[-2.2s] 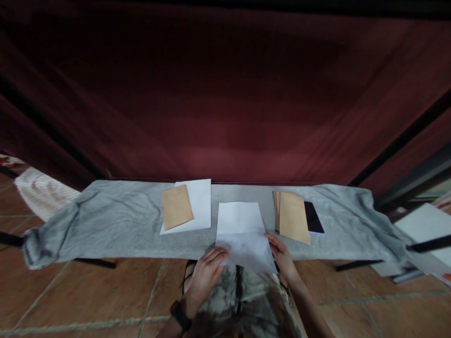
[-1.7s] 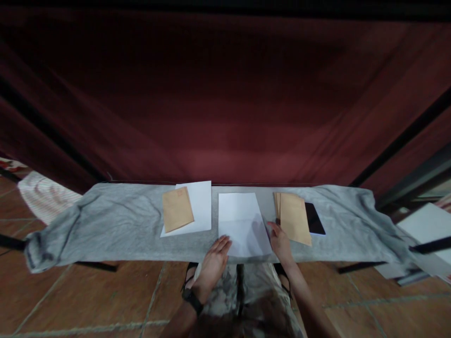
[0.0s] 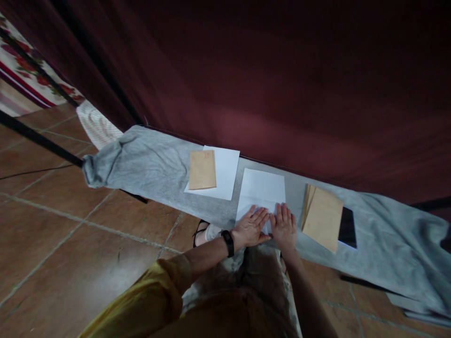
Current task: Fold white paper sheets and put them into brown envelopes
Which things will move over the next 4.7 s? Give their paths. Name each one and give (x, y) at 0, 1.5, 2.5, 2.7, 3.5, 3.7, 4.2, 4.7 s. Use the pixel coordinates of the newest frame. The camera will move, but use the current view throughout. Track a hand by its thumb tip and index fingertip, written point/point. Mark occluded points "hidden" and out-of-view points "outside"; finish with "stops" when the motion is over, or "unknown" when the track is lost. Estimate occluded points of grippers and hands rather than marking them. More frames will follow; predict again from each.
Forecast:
white paper sheet with creases: (261, 200) (259, 203) (260, 205) (260, 211) (258, 210) (259, 210) (262, 210) (261, 215)
left hand: (270, 239)/(269, 216) (254, 193)/(255, 181) (254, 197)/(254, 187) (253, 203)/(253, 192) (261, 189)/(259, 179) (258, 188)/(255, 178) (240, 241)/(253, 226) (236, 230)/(240, 230)
right hand: (273, 218)/(278, 205) (266, 183)/(270, 176) (282, 208)/(281, 207) (281, 217)/(280, 215) (266, 210)/(271, 200) (266, 210)/(272, 199) (266, 210)/(272, 200) (286, 236)/(277, 224)

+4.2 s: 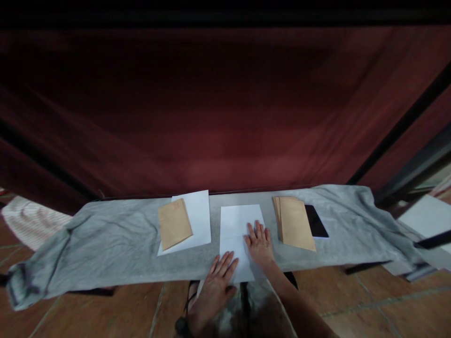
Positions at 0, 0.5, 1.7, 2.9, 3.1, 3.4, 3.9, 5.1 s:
left hand: (232, 287)/(239, 262) (221, 276)/(226, 273) (214, 253)/(212, 238) (234, 241)/(230, 227) (245, 238)/(241, 226) (234, 238)/(231, 226) (229, 240)/(230, 226) (240, 243)/(241, 231)
right hand: (247, 239)/(249, 226) (273, 257)/(261, 249) (264, 248)/(264, 249) (249, 238)/(250, 225) (250, 239)/(249, 226) (249, 237)/(250, 225) (233, 237)/(232, 228) (246, 271)/(241, 256)

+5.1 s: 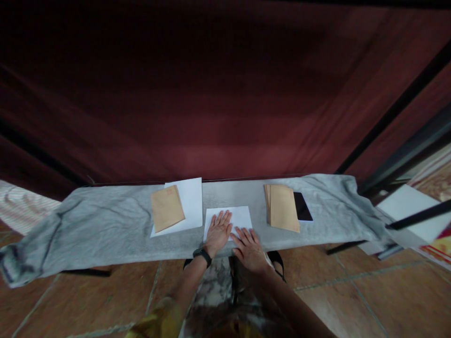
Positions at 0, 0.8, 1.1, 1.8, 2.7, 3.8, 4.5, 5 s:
white paper sheet with creases: (228, 223) (228, 224) (227, 225) (227, 223) (222, 234) (232, 229) (229, 225) (230, 224)
left hand: (230, 226)/(232, 215) (231, 245)/(234, 231) (231, 258)/(234, 241) (230, 255)/(230, 237) (215, 232)/(213, 227) (230, 241)/(231, 227) (231, 237)/(232, 224) (220, 227)/(214, 216)
right hand: (235, 250)/(231, 237) (240, 244)/(234, 235) (249, 229)/(249, 220) unknown

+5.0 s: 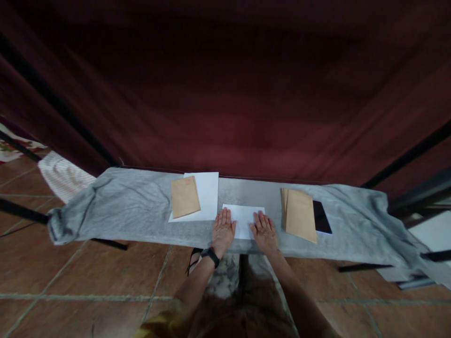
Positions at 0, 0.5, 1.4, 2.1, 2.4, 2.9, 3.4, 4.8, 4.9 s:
left hand: (233, 223)/(229, 211) (249, 218)/(244, 208) (236, 217)/(232, 206) (229, 234)/(225, 220) (230, 236)/(228, 222) (228, 242)/(226, 227) unknown
right hand: (252, 226)/(255, 214) (255, 227)/(256, 215) (250, 219)/(254, 208) (258, 224)/(263, 213) (255, 229)/(258, 217) (257, 245)/(259, 230) (261, 246)/(264, 231) (264, 233)/(263, 233) (264, 231)/(264, 233)

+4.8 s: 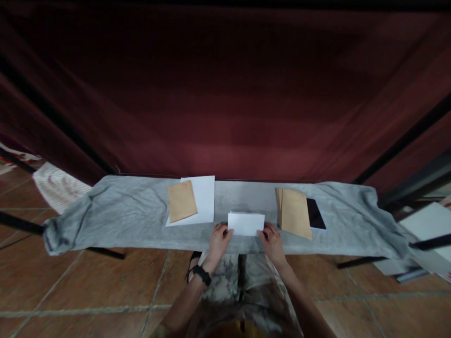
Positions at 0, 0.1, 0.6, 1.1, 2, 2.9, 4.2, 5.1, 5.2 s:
left hand: (232, 232)/(231, 234) (231, 229)/(230, 233) (234, 229)/(236, 220) (242, 231)/(243, 219) (255, 230)/(254, 219) (242, 225)/(238, 213) (251, 252)/(251, 234) (241, 252)/(243, 236) (237, 249)/(241, 236)
right hand: (260, 232)/(259, 232) (260, 231)/(261, 232) (260, 231)/(262, 228) (244, 228)/(243, 218) (260, 228)/(257, 217) (256, 244)/(256, 230) (258, 245)/(256, 231) stops

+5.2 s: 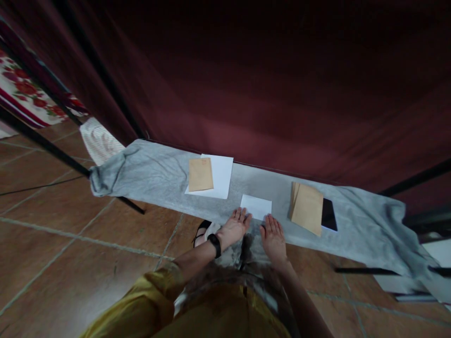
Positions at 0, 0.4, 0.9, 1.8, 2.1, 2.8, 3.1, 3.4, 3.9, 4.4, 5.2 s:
left hand: (245, 226)/(250, 216) (241, 218)/(247, 215) (250, 203)/(247, 189) (245, 208)/(248, 196) (259, 224)/(260, 210) (253, 229)/(249, 209) (259, 221)/(255, 206) (255, 210)/(255, 198) (249, 208)/(250, 196) (247, 208)/(245, 197) (253, 225)/(258, 212)
right hand: (263, 229)/(266, 218) (263, 223)/(264, 216) (267, 208)/(262, 204) (272, 216)/(270, 209) (266, 215)/(264, 208) (262, 219)/(267, 207) (263, 219)/(266, 207) (262, 218)/(267, 207) (253, 208)/(254, 199) (266, 213)/(269, 203) (255, 213)/(255, 204)

